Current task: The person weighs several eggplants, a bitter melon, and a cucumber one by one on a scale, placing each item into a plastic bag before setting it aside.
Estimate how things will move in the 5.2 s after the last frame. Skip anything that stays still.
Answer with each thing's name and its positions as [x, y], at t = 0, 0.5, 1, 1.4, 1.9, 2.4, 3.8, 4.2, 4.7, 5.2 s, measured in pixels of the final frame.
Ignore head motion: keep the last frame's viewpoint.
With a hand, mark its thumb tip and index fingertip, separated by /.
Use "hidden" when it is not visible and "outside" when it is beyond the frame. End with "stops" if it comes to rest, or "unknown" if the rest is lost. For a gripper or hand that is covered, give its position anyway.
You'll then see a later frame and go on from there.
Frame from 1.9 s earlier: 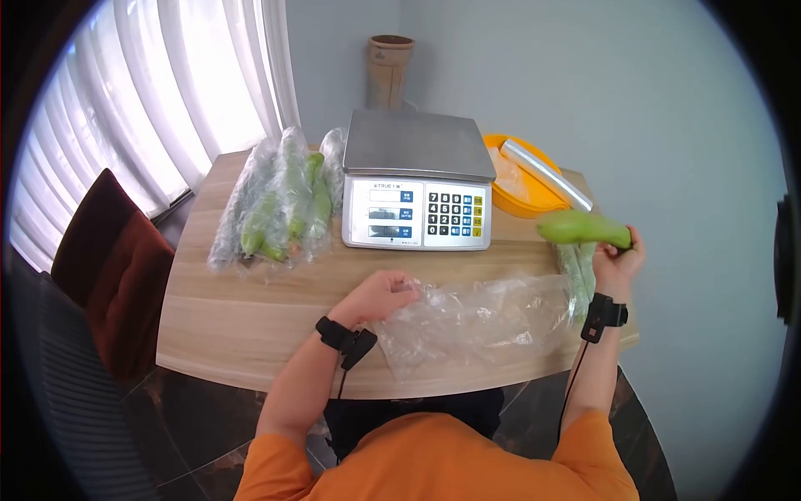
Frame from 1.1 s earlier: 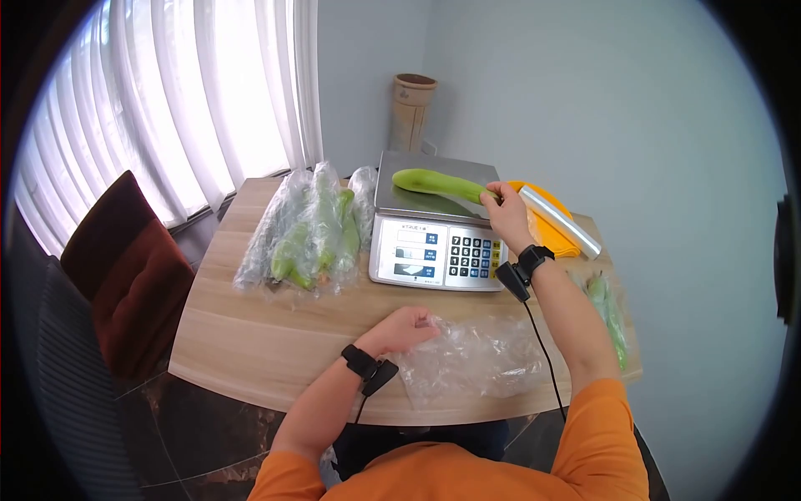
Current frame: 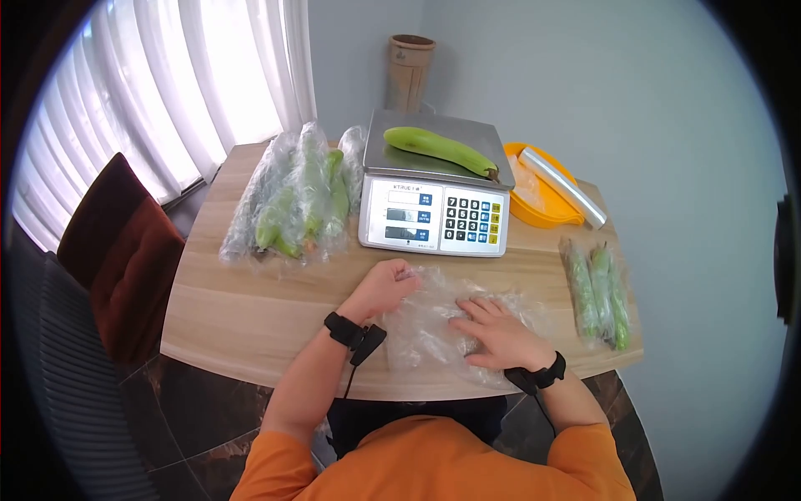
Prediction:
plump green eggplant: [439, 148] [439, 148] [439, 148] [439, 148] [439, 148] [438, 149] [483, 252] [456, 283] [429, 290] [463, 278]
clear plastic bag: [451, 319] [448, 318] [447, 316] [446, 316] [453, 322] [450, 325] [347, 308] [368, 308] [395, 309] [502, 306]
left hand: [419, 281]/[414, 284] [412, 274]/[409, 280] [404, 268]/[400, 275] [405, 268]/[400, 275] [405, 272]/[399, 276] [406, 273]/[401, 278] [450, 329]/[445, 307] [376, 271]/[372, 279] [511, 333]/[510, 325] [603, 381]/[599, 380]
right hand: [470, 359]/[455, 326] [470, 348]/[459, 312] [485, 329]/[479, 302] [486, 327]/[479, 302] [489, 189]/[491, 170] [459, 166]/[455, 142] [494, 278]/[478, 251] [479, 302]/[459, 279] [465, 314]/[445, 294] [467, 296]/[447, 284]

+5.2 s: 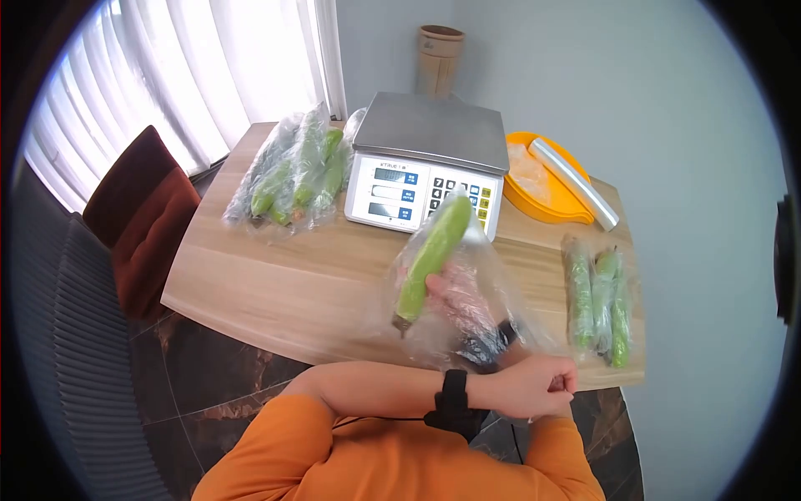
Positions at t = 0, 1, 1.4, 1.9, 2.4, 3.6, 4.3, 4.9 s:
plump green eggplant: [431, 257] [385, 273] [291, 272] [278, 272] [288, 281] [464, 318] [482, 308] [593, 283]
clear plastic bag: [466, 291] [446, 321] [365, 296] [353, 311] [357, 314] [465, 320] [480, 303] [592, 283]
left hand: [572, 397]/[567, 395] [399, 289]/[401, 277] [305, 279]/[301, 272] [288, 281]/[271, 268] [296, 287]/[282, 269] [435, 332]/[440, 323] [411, 274]/[420, 280] [404, 272]/[413, 274]
right hand: [430, 275]/[415, 262] [412, 305]/[411, 299] [420, 344]/[403, 325] [453, 289]/[444, 288] [449, 286]/[444, 290] [462, 252]/[465, 265] [477, 329]/[491, 292] [593, 308]/[615, 283]

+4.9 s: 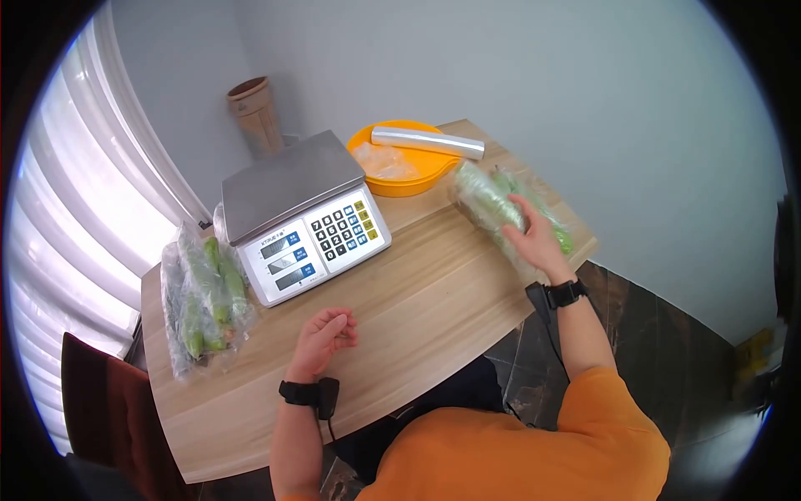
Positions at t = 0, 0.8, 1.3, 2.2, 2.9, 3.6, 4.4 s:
plump green eggplant: [494, 210] [515, 212] stops
clear plastic bag: [493, 210] [515, 212] stops
long-stemmed green eggplant: [203, 282] [203, 282] [203, 282] [195, 280] [335, 301] [341, 327] [342, 334]
clear plastic bag: [202, 277] [202, 277] [202, 277] [193, 274] [335, 293] [347, 306] [372, 286]
left hand: [340, 317]/[349, 313] [349, 321]/[355, 318] [305, 318]/[310, 310] [199, 285]/[183, 282] [348, 327]/[359, 304] [322, 317]/[353, 302] [336, 317]/[344, 300]
right hand: [509, 228]/[512, 197] [425, 250]/[418, 249] [374, 287]/[359, 285] [372, 292]/[358, 289] [383, 279]/[358, 289] [396, 270]/[391, 277] [436, 230]/[417, 226]

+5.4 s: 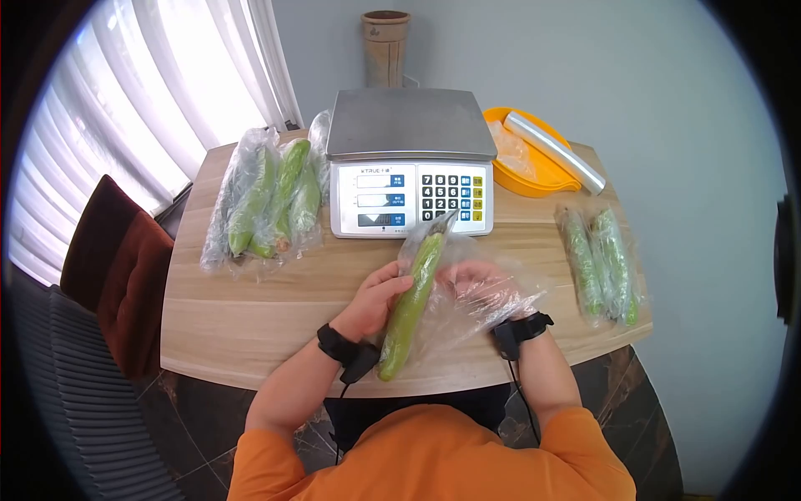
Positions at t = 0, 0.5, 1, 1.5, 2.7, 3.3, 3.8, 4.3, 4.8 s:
long-stemmed green eggplant: [412, 301] [425, 309] [451, 270] [458, 254] [463, 258] [473, 247] [464, 255] [460, 269] [479, 273]
clear plastic bag: [458, 294] [465, 297] [491, 268] [491, 273] [493, 268] [496, 266] [489, 272] [473, 269] [441, 281]
left hand: [411, 283]/[422, 262] [429, 299]/[436, 270] [421, 294]/[426, 269] [416, 301]/[428, 278] [417, 298]/[430, 287] [403, 270]/[406, 269] [392, 261]/[396, 265] [379, 259]/[385, 264] [337, 236]/[350, 236]
right hand: [461, 288]/[450, 276] [458, 279]/[451, 255] [510, 232]/[492, 226] [465, 281]/[465, 268] [475, 270]/[471, 238] [488, 253]/[482, 236] [467, 271]/[471, 236] [477, 263]/[466, 251] [477, 274]/[461, 251]

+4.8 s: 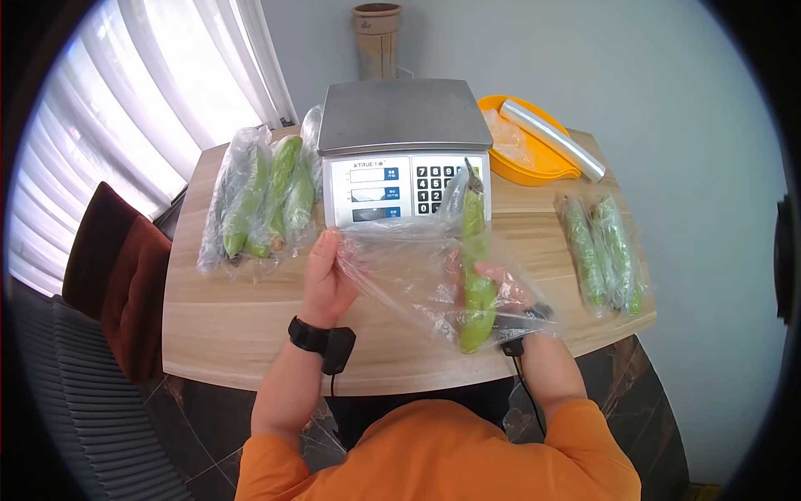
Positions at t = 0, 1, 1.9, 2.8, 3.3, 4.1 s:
long-stemmed green eggplant: [477, 266] [442, 307] [434, 268] [546, 216] [530, 199] [414, 92]
clear plastic bag: [438, 276] [432, 302] [379, 270] [351, 178] [408, 261] [411, 280]
left hand: [330, 233]/[343, 233] [384, 256]/[389, 241] [300, 221]/[307, 223] [234, 227]/[234, 217] [379, 292]/[382, 280] [380, 285]/[379, 270]
right hand: [474, 267]/[458, 243] [448, 328]/[432, 285] [489, 296]/[450, 259] [592, 267]/[556, 235] [567, 235]/[536, 209] [437, 122]/[442, 87]

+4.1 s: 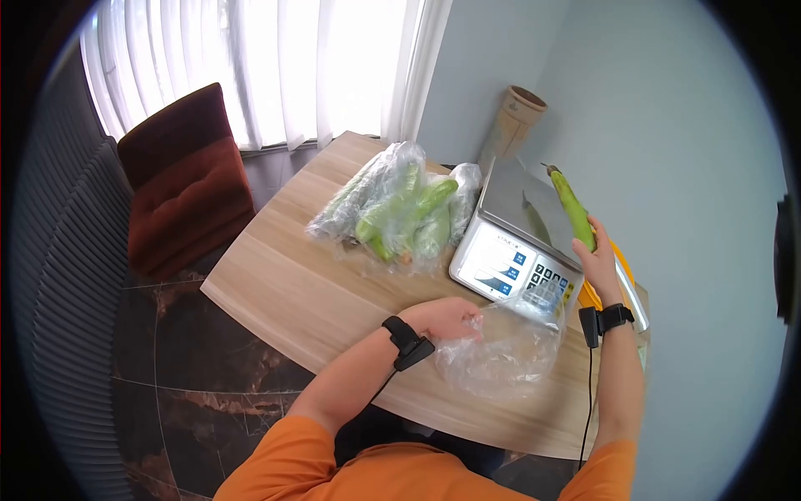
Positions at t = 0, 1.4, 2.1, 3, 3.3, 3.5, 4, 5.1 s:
clear plastic bag: [501, 344] [502, 350] [491, 359] stops
right hand: [577, 242]/[589, 218] [580, 247]/[592, 238] [514, 356]/[507, 351] [513, 356]/[508, 349] [513, 356]/[508, 349] [513, 357]/[507, 348] [513, 358]/[507, 347] [521, 352]/[513, 346]

